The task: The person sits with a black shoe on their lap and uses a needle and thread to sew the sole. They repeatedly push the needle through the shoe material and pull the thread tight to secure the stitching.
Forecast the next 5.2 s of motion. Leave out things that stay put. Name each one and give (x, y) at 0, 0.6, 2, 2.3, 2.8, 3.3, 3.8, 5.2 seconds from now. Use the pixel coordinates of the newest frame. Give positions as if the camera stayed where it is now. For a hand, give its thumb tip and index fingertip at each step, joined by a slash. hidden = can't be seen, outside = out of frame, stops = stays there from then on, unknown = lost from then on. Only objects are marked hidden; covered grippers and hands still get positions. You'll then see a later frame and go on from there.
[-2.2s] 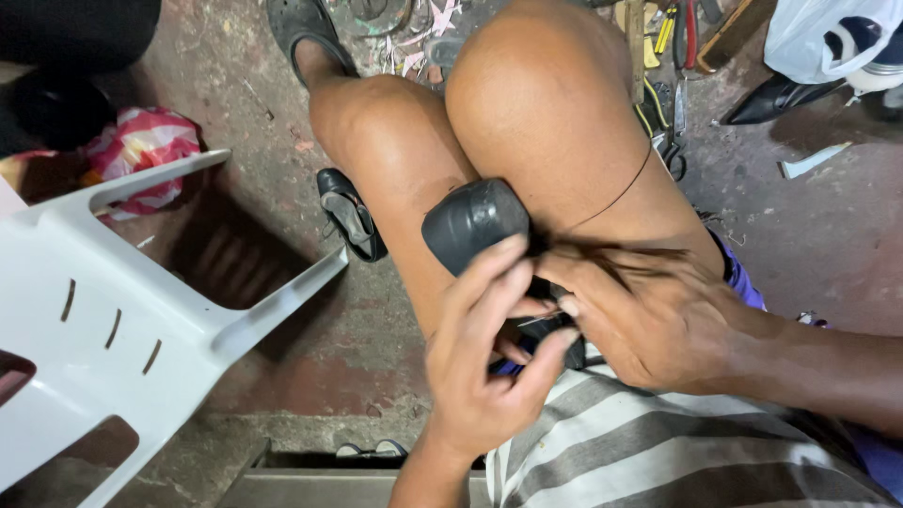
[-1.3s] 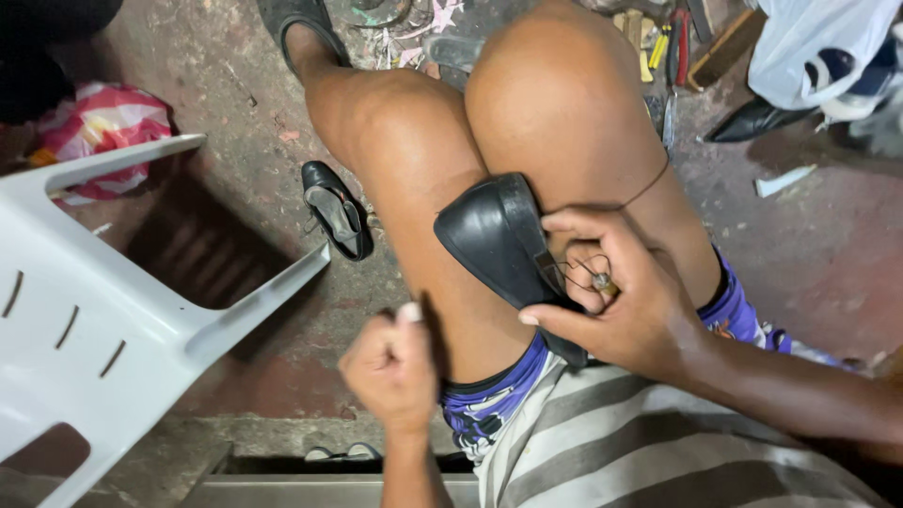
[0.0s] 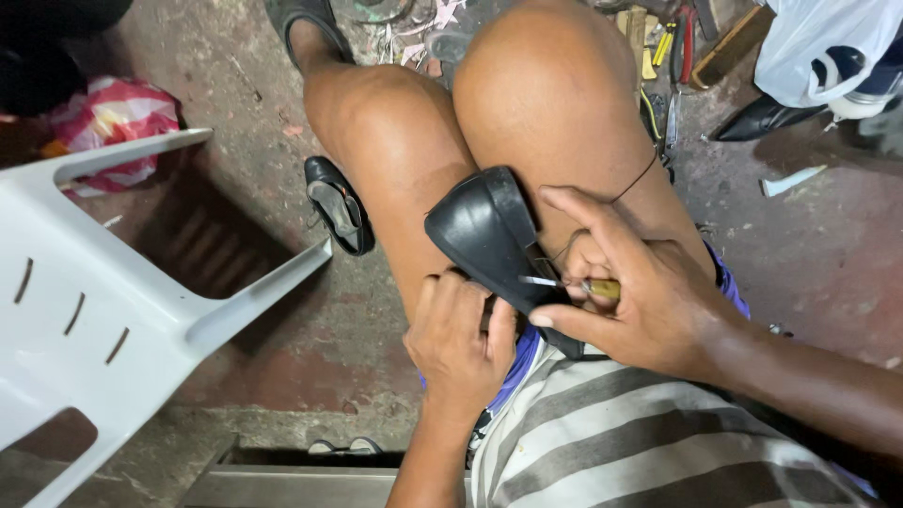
black leather flat shoe: (505, 260) (502, 248) (497, 259) (523, 309) (523, 311) (519, 301) (519, 294) (516, 275)
wooden-handled stitching awl: (581, 286) (569, 256) (679, 235) (809, 170) (550, 312) (549, 300) (552, 286) (558, 265)
black sewing thread: (614, 202) (608, 186) (580, 223) (594, 180) stops
left hand: (504, 285)/(490, 278) (475, 275)/(463, 290) (495, 283)/(489, 256) (476, 307)/(479, 257) (479, 312)/(483, 255) (485, 305)/(484, 254) (486, 301)/(484, 252) (507, 313)/(506, 248)
right hand: (541, 320)/(549, 185) (572, 275)/(578, 251) (673, 199)/(655, 191) (816, 125)/(761, 118) (589, 329)/(546, 299) (583, 312)/(548, 284) (602, 307)/(554, 275) (616, 278)/(557, 248)

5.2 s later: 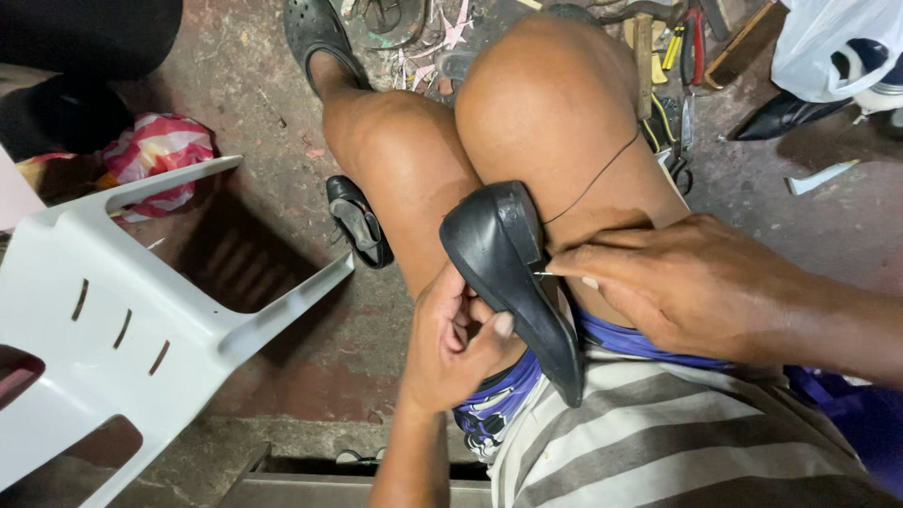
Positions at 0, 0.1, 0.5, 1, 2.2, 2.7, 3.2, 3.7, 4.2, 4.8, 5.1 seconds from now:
black leather flat shoe: (514, 282) (515, 281) (515, 267) (515, 261) (513, 265) (508, 253) (529, 263) (534, 257) (517, 266) (519, 260) (520, 258)
wooden-handled stitching awl: (556, 274) (558, 271) (556, 261) (553, 258) (540, 264) (556, 249) (622, 246) (603, 248) (597, 258) (551, 257) (548, 255)
black sewing thread: (586, 189) (586, 189) (586, 189) (586, 189) (609, 197) (599, 175) (465, 292) (473, 295) (481, 300) (586, 184) (587, 180)
left hand: (505, 319)/(505, 256) (499, 317)/(508, 257) (502, 296)/(504, 265) (502, 281)/(498, 266) (492, 278)/(475, 280) (491, 273)/(478, 273) (383, 311)/(398, 322) (398, 289)/(387, 269) (405, 308)/(429, 304) (513, 278)/(505, 273) (506, 276)/(503, 271)
right hand: (613, 286)/(555, 258) (614, 280)/(558, 256) (605, 272)/(554, 251) (611, 263)/(563, 244) (557, 267)/(561, 276) (539, 262)/(543, 258) (596, 271)/(570, 259) (592, 261)/(574, 254) (575, 270)/(555, 256) (590, 274)/(555, 246) (592, 281)/(573, 245)

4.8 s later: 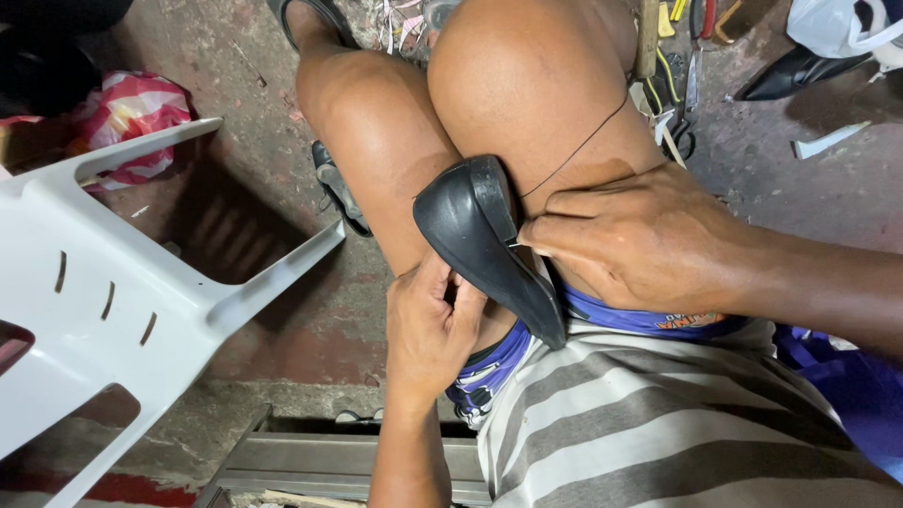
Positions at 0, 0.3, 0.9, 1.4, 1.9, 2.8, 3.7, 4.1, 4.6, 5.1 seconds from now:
black leather flat shoe: (490, 247) (492, 245) (481, 251) (475, 241) (480, 257) (480, 257) (499, 274) (509, 257) (491, 249) (497, 252)
wooden-handled stitching awl: (522, 244) (519, 242) (557, 220) (627, 224) (578, 256) (535, 306) (629, 261) (600, 273) (575, 257) (613, 232)
black sewing thread: (564, 164) (564, 159) (549, 174) (559, 229) (535, 280) (515, 319) (570, 260) (575, 247) (444, 292) (566, 238)
left hand: (483, 266)/(476, 260) (477, 263)/(474, 258) (485, 294)/(454, 239) (548, 293)/(497, 269) (450, 292)/(431, 281) (563, 306)/(489, 233) (425, 307)/(397, 277) (509, 289)/(505, 297) (355, 301)/(345, 297) (495, 273)/(495, 260)
right hand: (562, 262)/(527, 233) (564, 270)/(545, 232) (564, 234)/(608, 187) (603, 245)/(673, 215) (550, 272)/(524, 237) (540, 305)/(533, 276) (612, 288)/(578, 212) (537, 317)/(551, 202) (512, 300)/(520, 191) (583, 321)/(576, 199)

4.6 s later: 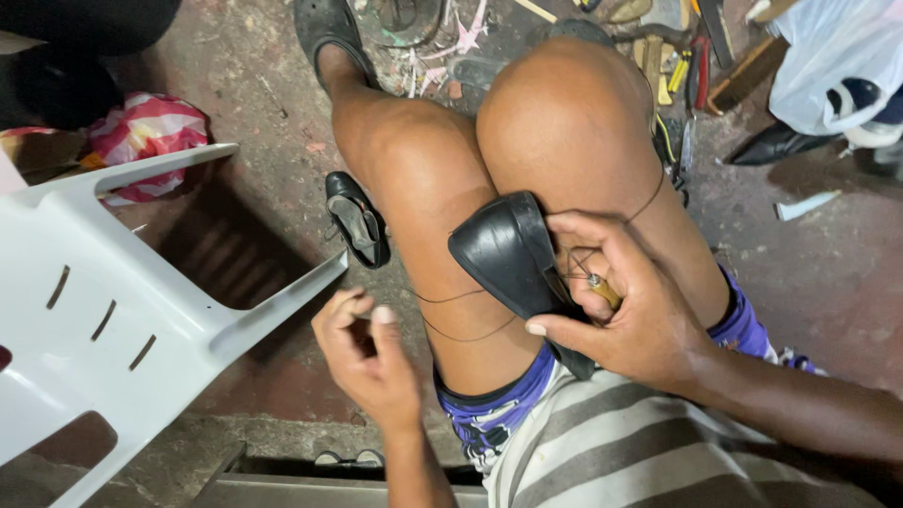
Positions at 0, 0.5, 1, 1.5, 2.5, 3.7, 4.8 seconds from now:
black leather flat shoe: (521, 275) (526, 278) (516, 272) (513, 318) (524, 356) (526, 317) (538, 290)
wooden-handled stitching awl: (601, 288) (642, 266) (692, 240) (702, 272) (726, 346) (548, 310) (580, 284)
black sewing thread: (473, 313) (593, 269) (605, 253) (648, 204) (602, 284) (590, 263) (477, 242)
left hand: (380, 317)/(370, 313) (522, 298)/(523, 286) (502, 301)/(495, 278) (502, 321)/(503, 288) (463, 318)/(486, 272) (499, 311)/(504, 276) (516, 295)/(513, 287)
right hand: (538, 326)/(552, 223) (605, 349)/(605, 234) (646, 253)/(641, 264) (558, 276)/(581, 293) (664, 324)/(638, 288) (589, 340)/(555, 300) (645, 296)/(598, 272)

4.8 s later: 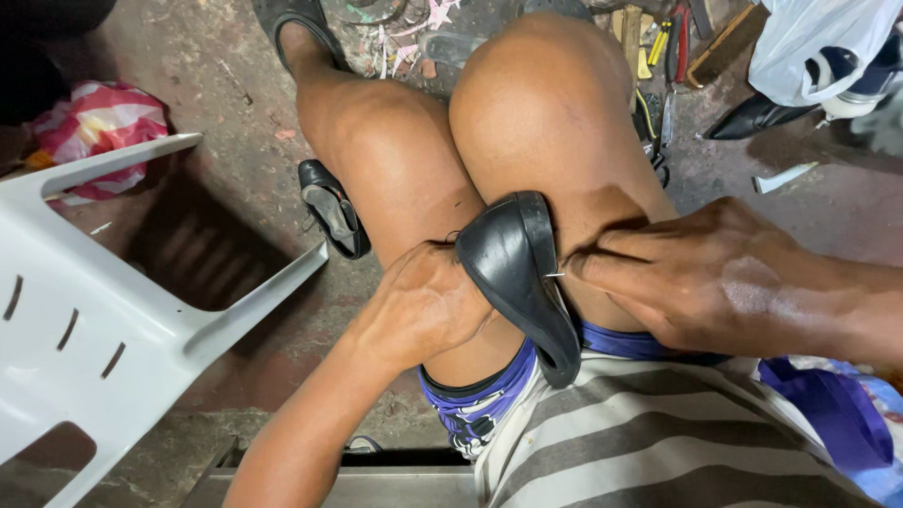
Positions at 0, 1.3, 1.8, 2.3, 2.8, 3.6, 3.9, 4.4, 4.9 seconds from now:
black leather flat shoe: (521, 282) (515, 276) (511, 283) (529, 282) (540, 281) (528, 303) (524, 293) (515, 292) (534, 285)
wooden-handled stitching awl: (563, 274) (557, 259) (586, 257) (621, 254) (635, 253) (558, 284) (556, 278) (566, 266) (631, 239)
black sewing thread: (454, 236) (443, 243) (432, 250) (438, 296) (406, 315) (419, 323) (415, 318) (408, 310) (584, 261)
left hand: (497, 289)/(494, 281) (492, 284)/(479, 284) (488, 286)/(472, 288) (364, 324)/(385, 336) (502, 318)/(487, 314) (506, 304)/(507, 296) (512, 300)/(505, 285) (504, 294)/(503, 287) (531, 318)/(487, 263)
right hand: (630, 283)/(582, 262) (589, 301)/(578, 268) (550, 288)/(563, 280) (590, 275)/(588, 264) (605, 276)/(585, 264) (601, 298)/(564, 280) (603, 299)/(570, 277) (555, 293)/(594, 246) (623, 264)/(675, 227)

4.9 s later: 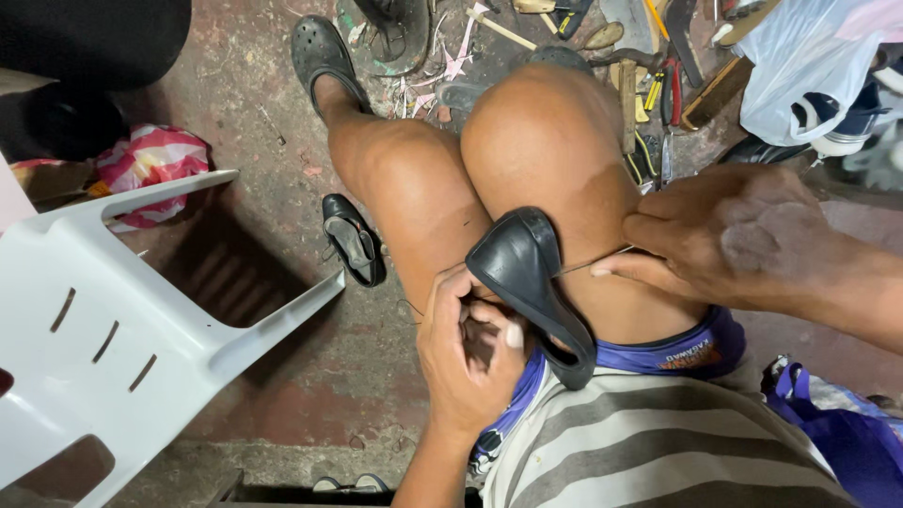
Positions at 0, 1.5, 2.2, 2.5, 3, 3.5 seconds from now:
black leather flat shoe: (531, 288) (507, 302) (499, 303) (511, 290) (505, 280) (514, 281)
wooden-handled stitching awl: (618, 251) (575, 302) (616, 321) (589, 287) (562, 297) (549, 339)
black sewing thread: (576, 268) (464, 327) (586, 312) (524, 288) (474, 309) (532, 340)
left hand: (528, 317)/(489, 267) (387, 351)/(381, 327) (455, 348)/(441, 314) (491, 337)/(478, 296) (478, 331)/(461, 294) (589, 350)/(545, 257)
right hand: (612, 273)/(657, 240) (562, 307)/(548, 267) (581, 342)/(587, 343) (578, 300)/(569, 275) (558, 309)/(564, 298) (558, 343)/(556, 322)

